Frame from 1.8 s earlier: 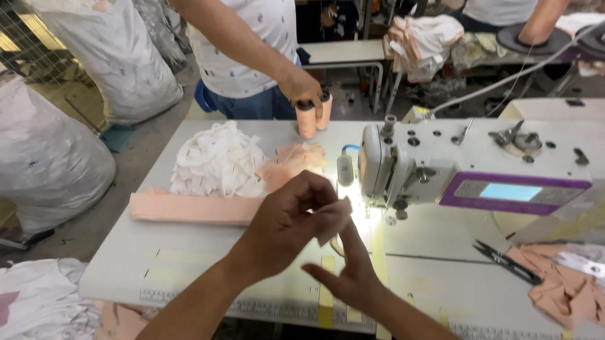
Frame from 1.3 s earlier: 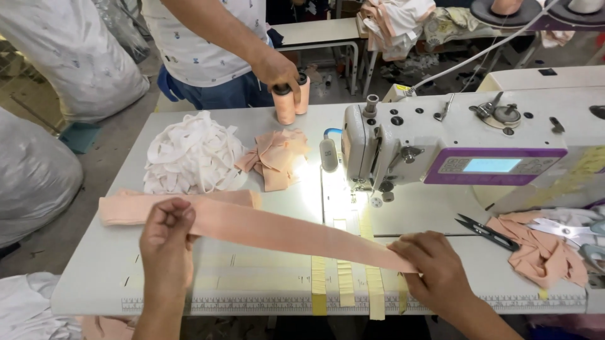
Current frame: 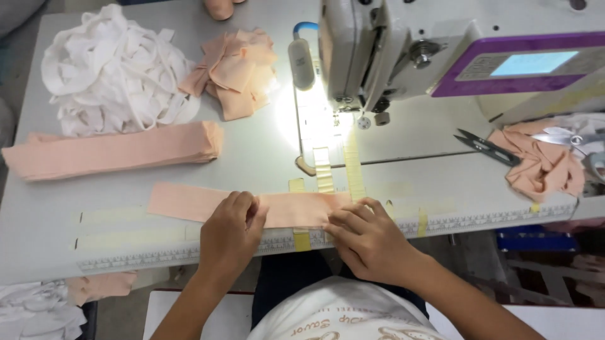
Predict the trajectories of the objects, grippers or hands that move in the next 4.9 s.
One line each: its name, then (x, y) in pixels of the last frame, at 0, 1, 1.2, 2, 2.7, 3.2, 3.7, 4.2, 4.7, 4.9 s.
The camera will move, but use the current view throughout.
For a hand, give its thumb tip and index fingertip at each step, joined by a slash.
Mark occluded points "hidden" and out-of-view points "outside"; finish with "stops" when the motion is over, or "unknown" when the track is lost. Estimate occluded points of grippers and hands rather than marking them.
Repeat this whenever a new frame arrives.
peach fabric strip: (288, 209) (326, 210) (335, 208) (351, 211) (326, 144) (334, 140) (333, 137) (315, 131) (296, 125) (287, 122)
peach fabric strip: (203, 204) (234, 202) stops
left hand: (263, 209)/(255, 217) (335, 188)/(342, 161) (335, 180)/(343, 179) (340, 192)/(340, 183) (325, 124)/(324, 126) (329, 138)/(333, 135) (325, 136)/(332, 127) (326, 124)/(322, 131) (308, 117)/(313, 130) (255, 97)/(275, 94)
right hand: (334, 239)/(323, 229) (345, 186)/(345, 193) (353, 183)/(353, 183) (377, 186)/(371, 181) (344, 146)/(345, 143) (351, 152)/(338, 145) (344, 141)/(330, 137) (363, 152)/(360, 155) (365, 136)/(358, 126) (365, 139)/(359, 132)

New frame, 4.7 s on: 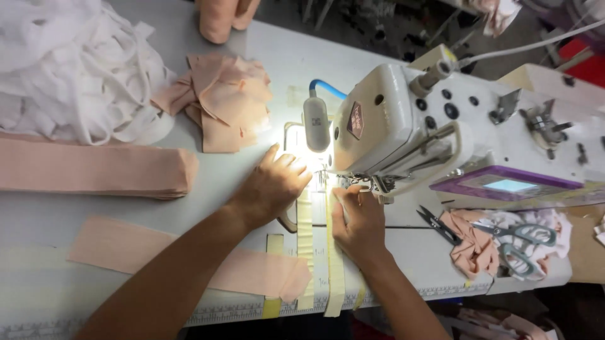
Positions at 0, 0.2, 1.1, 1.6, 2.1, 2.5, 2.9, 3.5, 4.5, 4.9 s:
peach fabric strip: (194, 257) (194, 257) (236, 263) (259, 266) (329, 271) (299, 253) (319, 278) (286, 280) (379, 328) outside
left hand: (290, 173)/(293, 188) (244, 145)/(272, 150) (363, 296)/(366, 259) (204, 259)/(206, 246) (321, 255)/(323, 257) (295, 235)/(292, 232) (326, 274)/(318, 263) (262, 245)/(267, 241) (373, 309)/(371, 286) (384, 333)/(391, 317)
right hand: (342, 203)/(337, 192) (341, 206)/(336, 198) (324, 286)/(313, 248) (322, 261)/(322, 258) (343, 268)/(343, 269) (300, 259)/(307, 264) (320, 260)/(324, 269) (351, 263)/(332, 270) (377, 307)/(383, 300) outside/(412, 335)

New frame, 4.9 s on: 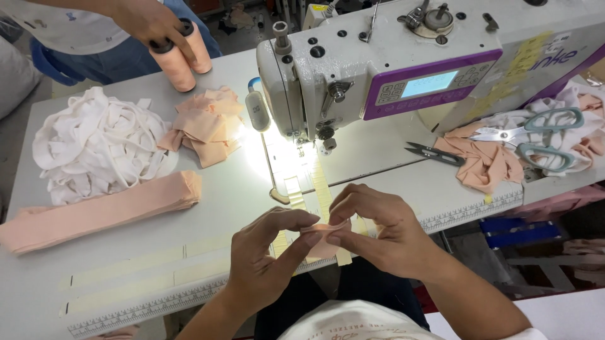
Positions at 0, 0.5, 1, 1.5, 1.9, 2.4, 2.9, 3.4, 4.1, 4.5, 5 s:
peach fabric strip: (324, 239) (320, 224) (298, 176) (301, 169) hidden hidden hidden (270, 223) (246, 241) (239, 229) (239, 229)
left hand: (313, 236)/(312, 221) (310, 210)/(306, 210) (294, 159)/(291, 161) (298, 159)/(293, 168) (299, 159)/(290, 169) (296, 169)/(306, 163) (281, 156)/(286, 154) (256, 212)/(259, 218) (240, 237)/(243, 240) (102, 134)/(68, 121) unknown
right hand: (326, 236)/(332, 230) (325, 205)/(335, 207) (313, 175)/(309, 170) (316, 175)/(312, 174) (320, 177)/(315, 174) (322, 175)/(321, 175) (314, 171)/(310, 165) (286, 261)/(276, 262) (262, 265)/(236, 219) (293, 206)/(287, 191) (293, 202)/(287, 183)

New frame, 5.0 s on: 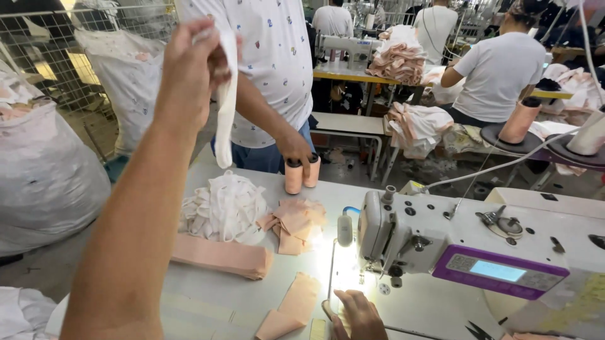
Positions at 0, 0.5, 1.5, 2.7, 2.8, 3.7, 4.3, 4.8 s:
white fabric loop: (226, 94) (242, 75) (224, 116) (253, 138) (255, 139) (236, 195) hidden hidden
left hand: (214, 34)/(217, 23) outside (230, 71)/(243, 45) (258, 169)/(265, 161) (245, 144)/(252, 133) (227, 153)/(213, 151) (229, 164)/(222, 161) (303, 298)/(300, 274)

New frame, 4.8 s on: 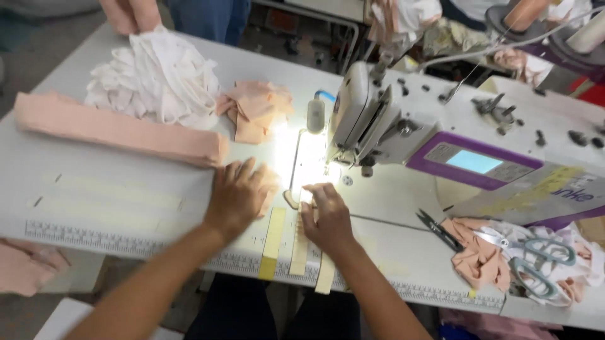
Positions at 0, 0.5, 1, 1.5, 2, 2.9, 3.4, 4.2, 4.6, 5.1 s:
peach fabric strip: (265, 194) (292, 214) (274, 219) (291, 238) (315, 241) (301, 239) (297, 239) (312, 238) (308, 237) (285, 217)
left hand: (268, 189)/(264, 165) (296, 210)/(295, 204) (202, 113)/(204, 102) (303, 204)/(305, 205) (307, 200)/(312, 201) (180, 77)/(174, 52) (307, 213)/(313, 200) (313, 208)/(319, 216) (309, 207)/(320, 215) (277, 165)/(284, 175)
right hand: (306, 202)/(303, 190) (296, 207)/(292, 209) (304, 201)/(296, 197) (316, 207)/(310, 221) (336, 212)/(340, 226) (314, 201)/(318, 219) (314, 209)/(308, 211) (339, 216)/(341, 230) (336, 222)/(332, 225) (336, 205)/(328, 210)

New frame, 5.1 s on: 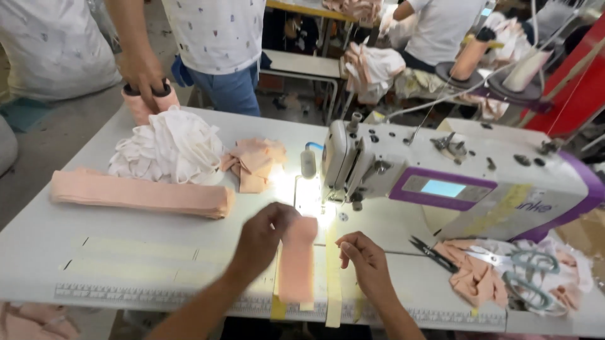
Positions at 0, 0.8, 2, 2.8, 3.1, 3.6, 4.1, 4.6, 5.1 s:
peach fabric strip: (298, 260) (259, 169) stops
peach fabric strip: hidden (129, 195) (284, 241) (286, 257) (297, 256) (305, 267) (278, 268) (326, 289) (337, 296)
left hand: (288, 212)/(295, 220) (198, 186)/(188, 175) (292, 229)/(302, 235) (292, 249)/(294, 245) (303, 236)/(300, 235) (305, 249)/(311, 245) (317, 264)/(316, 265) (328, 268)/(323, 269) (333, 278)/(333, 268)
right hand: (344, 242)/(337, 248) (346, 250)/(338, 255) (312, 246)/(319, 202) (313, 282)/(310, 274) (316, 279)/(314, 280) (307, 265)/(303, 265) (326, 277)/(330, 264) (334, 275)/(335, 276) (348, 278)/(350, 281)

